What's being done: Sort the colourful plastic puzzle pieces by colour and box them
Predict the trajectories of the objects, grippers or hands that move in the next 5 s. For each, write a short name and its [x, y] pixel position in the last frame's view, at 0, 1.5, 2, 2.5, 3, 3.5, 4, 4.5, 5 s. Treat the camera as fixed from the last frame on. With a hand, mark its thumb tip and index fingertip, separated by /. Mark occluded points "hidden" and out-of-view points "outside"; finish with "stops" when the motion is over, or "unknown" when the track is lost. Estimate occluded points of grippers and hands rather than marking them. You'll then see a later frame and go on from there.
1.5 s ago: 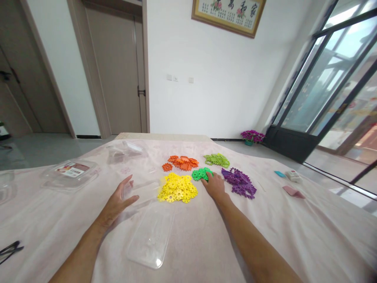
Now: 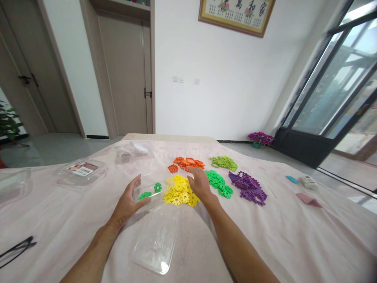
handful of green puzzle pieces: hidden hidden hidden [220, 185] [215, 184] [164, 175] hidden hidden hidden
right hand: [190, 178]/[186, 168] [167, 177]/[164, 175] [209, 189]/[213, 179] [224, 189]/[223, 187] [219, 181]/[216, 179] [167, 176]/[163, 174] [196, 176]/[193, 170] [209, 182]/[213, 176] [212, 181]/[214, 178]

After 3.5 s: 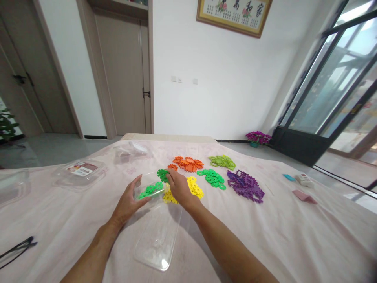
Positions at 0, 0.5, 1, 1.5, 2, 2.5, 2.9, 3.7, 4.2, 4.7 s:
handful of green puzzle pieces: hidden hidden hidden [212, 179] [211, 180] [209, 180] [192, 176] hidden hidden hidden
handful of green puzzle pieces: hidden hidden hidden hidden hidden hidden [215, 191] [215, 191] [215, 189] [201, 177]
right hand: [167, 175]/[163, 173] [195, 174]/[192, 169] [208, 181]/[212, 175] [211, 180]/[213, 176] [210, 182]/[214, 177] [211, 183]/[208, 177] [193, 178]/[188, 175] [210, 185]/[210, 178] [215, 195]/[215, 188] [199, 181]/[198, 179]

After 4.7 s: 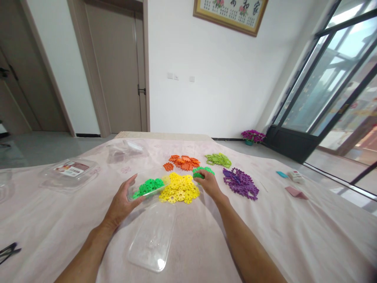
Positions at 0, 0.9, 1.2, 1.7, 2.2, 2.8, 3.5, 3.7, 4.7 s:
right hand: [196, 180]/[195, 178] [205, 171]/[210, 166] [204, 169]/[211, 166] [204, 172]/[207, 170] [206, 174]/[205, 172] [205, 169]/[205, 169] [169, 167]/[167, 166] [194, 168]/[193, 165] [202, 177]/[204, 177]

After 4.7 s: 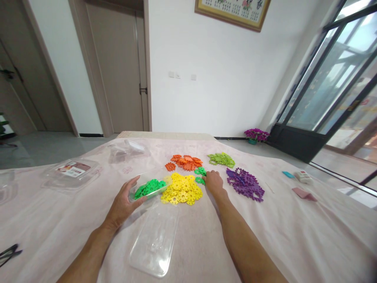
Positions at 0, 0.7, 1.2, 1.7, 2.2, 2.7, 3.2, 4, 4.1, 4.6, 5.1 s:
handful of green puzzle pieces: [203, 174] [207, 171] [174, 169] hidden hidden hidden hidden hidden hidden hidden hidden
handful of green puzzle pieces: hidden hidden hidden [200, 176] [198, 173] [198, 173] [200, 173] [203, 170] [202, 177] [201, 182] [178, 174]
right hand: [204, 177]/[206, 177] [212, 174]/[210, 174] [182, 172]/[177, 170] [178, 173]/[174, 167] [195, 172]/[202, 171] [197, 171]/[200, 170] [203, 175]/[202, 172] [203, 173]/[205, 172] [205, 178]/[204, 174] [205, 187]/[202, 180] [178, 181]/[180, 173]

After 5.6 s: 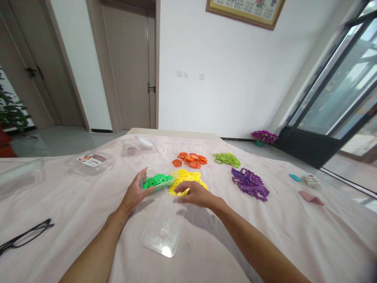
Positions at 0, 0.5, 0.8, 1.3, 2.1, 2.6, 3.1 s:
clear rectangular plastic box: [157, 182] [154, 183] [153, 184] [153, 186] [150, 186] [153, 186] [153, 185]
clear rectangular plastic lid: [164, 226] [156, 229] [151, 226] [155, 186] [151, 181] stops
left hand: [155, 185]/[147, 169] [149, 184]/[144, 169] [146, 185]/[143, 170] [144, 182]/[143, 170] [137, 174]/[139, 167] [140, 178]/[138, 167] [140, 180]/[137, 169]
right hand: [177, 202]/[174, 191] [170, 241]/[171, 223] [168, 232]/[160, 224] [179, 186]/[171, 181] [160, 188]/[158, 187] [172, 177]/[171, 170] [169, 176]/[171, 169]

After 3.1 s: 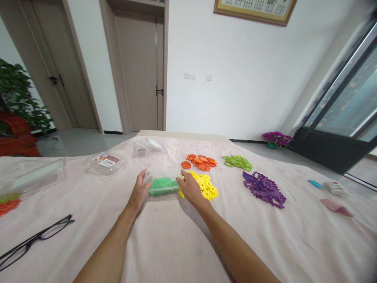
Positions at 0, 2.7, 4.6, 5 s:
clear rectangular plastic box: [164, 187] [162, 188] [186, 150] [186, 150]
clear rectangular plastic lid: [164, 182] [163, 182] [186, 147] [186, 147]
right hand: [179, 178]/[181, 172] [180, 181]/[181, 182] [192, 149]/[193, 147] [205, 172]/[202, 167]

